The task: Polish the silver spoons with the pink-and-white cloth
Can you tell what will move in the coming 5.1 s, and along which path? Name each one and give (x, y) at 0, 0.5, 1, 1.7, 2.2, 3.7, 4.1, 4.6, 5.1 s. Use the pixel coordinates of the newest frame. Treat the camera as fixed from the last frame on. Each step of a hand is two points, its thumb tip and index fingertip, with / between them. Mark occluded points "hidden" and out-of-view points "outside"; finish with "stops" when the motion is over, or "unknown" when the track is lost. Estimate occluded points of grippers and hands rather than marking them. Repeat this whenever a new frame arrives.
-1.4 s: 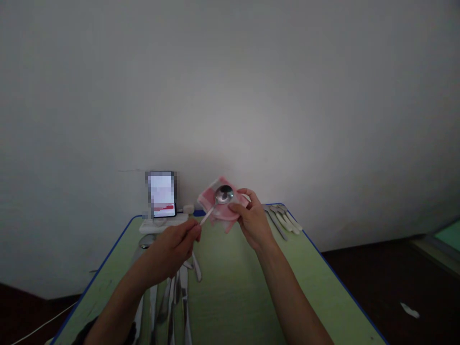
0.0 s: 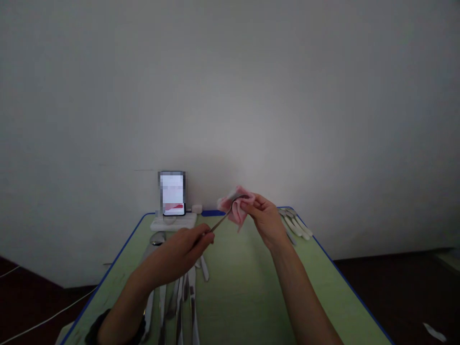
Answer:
round silver spoon: (224, 218) (213, 236) (210, 242) (231, 215) (241, 211) (210, 223) (226, 220) (211, 226) (206, 242)
pink-and-white cloth: (236, 206) (236, 231) (220, 243) (257, 199) (238, 206) (240, 210) (247, 205) (237, 214) (224, 242)
left hand: (214, 235)/(208, 248) (201, 241)/(205, 244) (200, 244)/(207, 242) (210, 219)/(219, 217) (235, 247)/(239, 257) (183, 221)/(191, 227) (217, 235)/(226, 219) (196, 236)/(207, 224) (196, 244)/(205, 239)
right hand: (242, 203)/(241, 195) (235, 231)/(230, 232) (224, 244)/(215, 242) (275, 187)/(261, 181) (247, 192)/(239, 189) (232, 209)/(229, 197) (259, 187)/(248, 185) (234, 212)/(227, 204) (226, 246)/(210, 233)

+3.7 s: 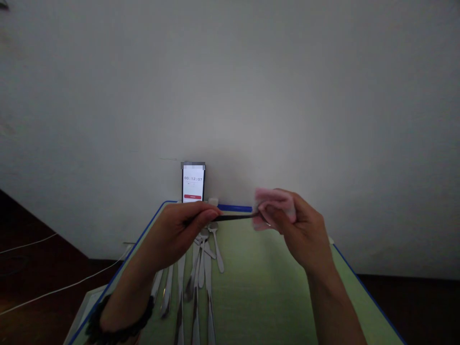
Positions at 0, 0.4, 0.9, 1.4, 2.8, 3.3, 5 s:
round silver spoon: (241, 217) (254, 216) (239, 220) (233, 235) (245, 209) (222, 231) (251, 211)
pink-and-white cloth: (274, 207) (277, 203) (267, 211) (255, 238) (255, 207) (251, 237) (276, 197)
left hand: (215, 211)/(220, 218) (245, 230)/(254, 215) (224, 228)/(234, 217) (224, 236)/(231, 232) (234, 222)/(231, 240) (214, 231)/(202, 247) (239, 217)/(238, 229)
right hand: (267, 205)/(261, 193) (293, 186)/(279, 183) (264, 209)/(255, 200) (258, 242)/(239, 227) (260, 196)/(248, 197) (251, 236)/(240, 228) (282, 192)/(276, 184)

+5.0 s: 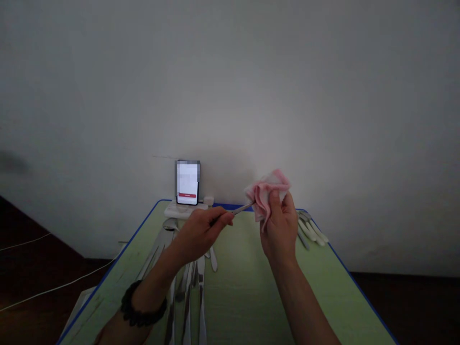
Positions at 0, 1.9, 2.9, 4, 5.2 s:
round silver spoon: (243, 208) (246, 209) (227, 214) (247, 208) (219, 215)
pink-and-white cloth: (267, 194) (272, 194) (254, 223) (255, 203) (241, 233)
left hand: (230, 214)/(229, 226) (236, 214)/(238, 219) (210, 213)/(211, 216) (238, 218)/(236, 232) (202, 199)/(197, 214)
right hand: (273, 189)/(268, 181) (274, 188)/(267, 179) (250, 220)/(241, 214) (260, 192)/(251, 194) (239, 230)/(236, 234)

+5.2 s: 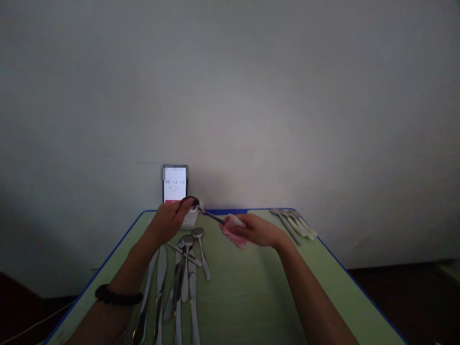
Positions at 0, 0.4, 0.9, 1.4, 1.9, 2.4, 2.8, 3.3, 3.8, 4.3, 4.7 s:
round silver spoon: (211, 216) (213, 214) (268, 211) (284, 216) (282, 217) (281, 217) (283, 217) (283, 217) (283, 216) (286, 227) (286, 227)
pink-and-white cloth: (234, 231) (239, 246) (233, 248) (239, 253) (239, 252) (239, 252) (239, 252) (239, 252) (239, 252) (228, 251) (219, 255)
left hand: (191, 200)/(186, 218) (192, 201)/(187, 218) (227, 228)/(229, 226) (234, 247)/(237, 242) (233, 247)/(237, 243) (233, 248)/(236, 243) (233, 247)/(236, 243) (232, 248)/(235, 242) (230, 247)/(234, 241) (200, 227)/(198, 228) (167, 224)/(156, 230)
right hand: (231, 229)/(228, 234) (235, 239)/(235, 229) (267, 215)/(263, 218) (290, 221)/(286, 216) (287, 221)/(285, 221) (285, 222)/(284, 221) (286, 222)/(287, 222) (284, 221)/(286, 221) (280, 215)/(284, 214) (227, 230)/(234, 235) (217, 242)/(224, 247)

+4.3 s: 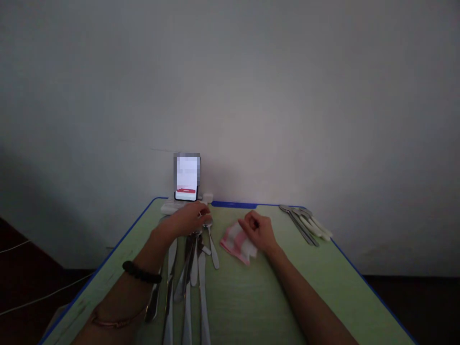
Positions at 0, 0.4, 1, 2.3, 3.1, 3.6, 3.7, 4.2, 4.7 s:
pink-and-white cloth: (239, 242) (229, 246) (229, 246) (229, 246) (230, 244) (230, 245) (230, 246) (237, 239) (237, 239)
oval silver spoon: (186, 232) (186, 232) (184, 235) (187, 245) (190, 241) (189, 240) (189, 241) stops
bunch of silver spoons and knives: (195, 265) (195, 265) (195, 265) (195, 265) (195, 265) (195, 265) (195, 265) (196, 282) (223, 284)
left hand: (211, 216)/(209, 218) (179, 211)/(169, 216) (183, 226)/(180, 230) (194, 250)/(189, 242) (200, 249)/(190, 241) (201, 243)/(188, 243) (201, 241)/(187, 243) (196, 242)/(187, 241) (196, 239)/(186, 239)
right hand: (239, 222)/(245, 228) (227, 233)/(234, 239) (228, 231)/(234, 238) (229, 230)/(235, 238) (229, 230)/(233, 236) (229, 229)/(233, 236) (229, 229)/(233, 236) (202, 269)/(195, 265) (207, 268)/(208, 269)

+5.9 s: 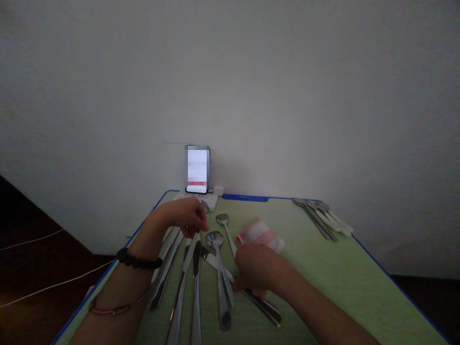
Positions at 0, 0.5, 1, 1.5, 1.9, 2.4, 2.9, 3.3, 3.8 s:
pink-and-white cloth: (260, 239) (257, 246) (260, 217) (258, 190) (252, 197) (255, 203) (277, 190) (273, 175) (265, 175)
oval silver spoon: (197, 213) (206, 215) (209, 217) (228, 203) (228, 207) (226, 208) (229, 195) (243, 182) (235, 184)
left hand: (209, 231)/(202, 230) (208, 229)/(207, 228) (212, 221)/(214, 212) (227, 206)/(222, 217) (228, 209)/(216, 225) (226, 210)/(212, 226) (221, 197)/(220, 208) (238, 184)/(230, 199) (228, 187)/(223, 200)
right hand: (236, 291)/(242, 279) (259, 248)/(256, 220) (259, 212)/(261, 209) (276, 177)/(259, 181) (255, 194)/(249, 189) (251, 200)/(242, 197) (284, 176)/(270, 178) (286, 160)/(265, 163) (273, 178)/(264, 174)

